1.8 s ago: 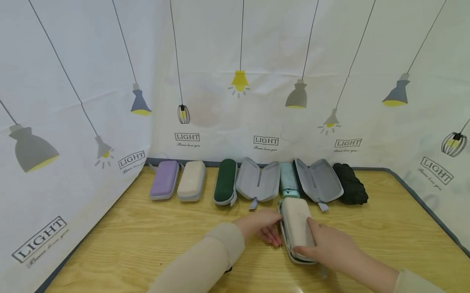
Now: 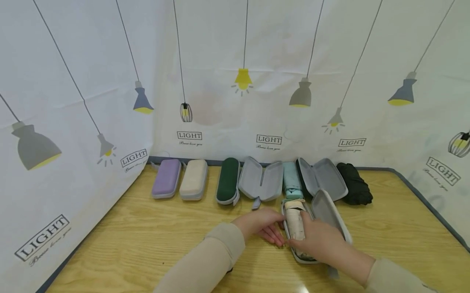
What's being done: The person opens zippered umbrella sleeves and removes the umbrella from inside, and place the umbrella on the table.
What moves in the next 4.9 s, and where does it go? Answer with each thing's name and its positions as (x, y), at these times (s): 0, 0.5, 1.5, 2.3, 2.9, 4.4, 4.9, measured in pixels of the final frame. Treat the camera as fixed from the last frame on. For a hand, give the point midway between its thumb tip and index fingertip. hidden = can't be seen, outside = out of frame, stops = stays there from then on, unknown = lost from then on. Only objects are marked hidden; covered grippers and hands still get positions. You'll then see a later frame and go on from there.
beige zippered case with grey lining: (316, 227) (319, 228) (320, 229) (321, 231) (323, 231) (391, 239) (398, 233)
beige folded umbrella: (298, 230) (301, 231) (304, 233) (360, 220) (362, 236) hidden hidden
left hand: (284, 220) (284, 220) (289, 233) (298, 221) (302, 221) (361, 245) (369, 239)
right hand: (291, 221) (295, 219) (294, 221) (347, 210) (348, 224) unknown

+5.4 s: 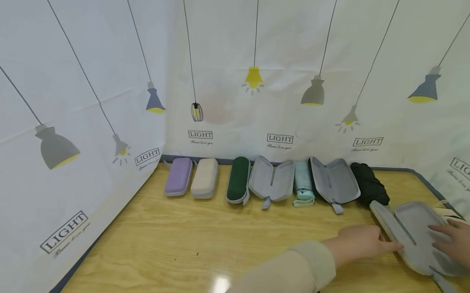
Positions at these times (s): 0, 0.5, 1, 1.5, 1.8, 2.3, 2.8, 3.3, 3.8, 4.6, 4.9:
dark green zippered case: (239, 180) (239, 180) (239, 180) (239, 180) (239, 180) (241, 191) (252, 207) (264, 217) (270, 223) (270, 223) (276, 222)
left hand: (382, 245) (338, 224) (277, 196) (241, 182) (241, 182) (242, 190) (254, 205) (269, 220) (275, 225) (262, 217) (265, 215)

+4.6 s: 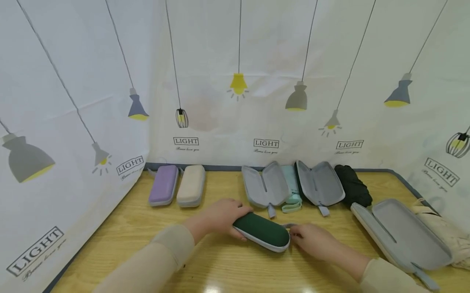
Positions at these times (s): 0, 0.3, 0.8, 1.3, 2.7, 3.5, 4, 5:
dark green zippered case: (258, 229) (264, 227) (271, 224) (275, 223) (275, 241) (293, 248) (309, 250) (323, 247)
left hand: (250, 222) (253, 221) (259, 220) (263, 219) (260, 239) (286, 252) (305, 256) (315, 239)
right hand: (288, 235) (292, 232) (301, 236) (298, 241) (284, 258) (309, 267) (331, 275) (348, 287)

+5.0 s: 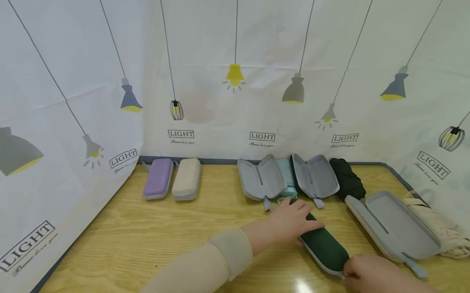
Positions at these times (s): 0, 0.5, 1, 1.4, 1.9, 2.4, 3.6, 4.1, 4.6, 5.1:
dark green zippered case: (318, 239) (296, 232) (277, 230) (256, 229) (251, 226) (269, 226) (283, 230) (288, 235) (303, 228) (303, 226)
left hand: (310, 232) (279, 217) (258, 224) (241, 225) (237, 224) (257, 226) (269, 234) (279, 242) (282, 219) (284, 215)
right hand: (341, 278) (331, 262) (316, 245) (296, 237) (287, 233) (286, 242) (281, 232) (288, 226) (296, 222) (298, 222)

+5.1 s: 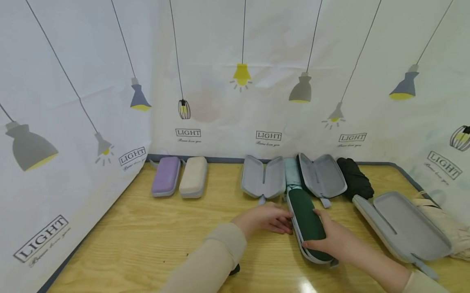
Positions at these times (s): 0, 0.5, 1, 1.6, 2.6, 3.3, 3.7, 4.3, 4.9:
dark green zippered case: (310, 225) (311, 223) (313, 222) (311, 221) (317, 220) (316, 222) (310, 231) stops
dark green folded umbrella: hidden hidden (305, 228) (305, 228) (305, 223) (311, 216) (319, 210) (347, 220) (339, 231)
right hand: (304, 221) (309, 216) (306, 215) (307, 227) (303, 226) (302, 220) (313, 209) (340, 221) (329, 232)

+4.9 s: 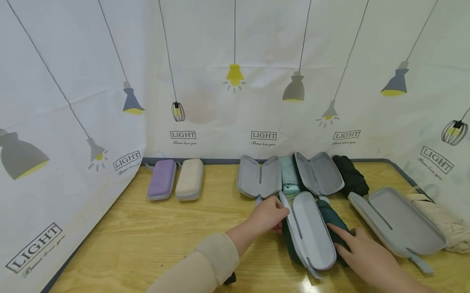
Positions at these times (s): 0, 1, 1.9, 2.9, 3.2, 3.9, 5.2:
dark green zippered case: (307, 231) (303, 235) (247, 238) (213, 222) (215, 217) (218, 206) (215, 177)
dark green folded umbrella: (335, 229) (330, 233) (276, 235) (235, 215) (236, 211) (244, 204) (242, 173)
left hand: (283, 208) (287, 219) (238, 223) (212, 209) (214, 204) (214, 194) (207, 182)
right hand: (325, 231) (325, 252) (272, 254) (237, 230) (237, 224) (240, 217) (228, 193)

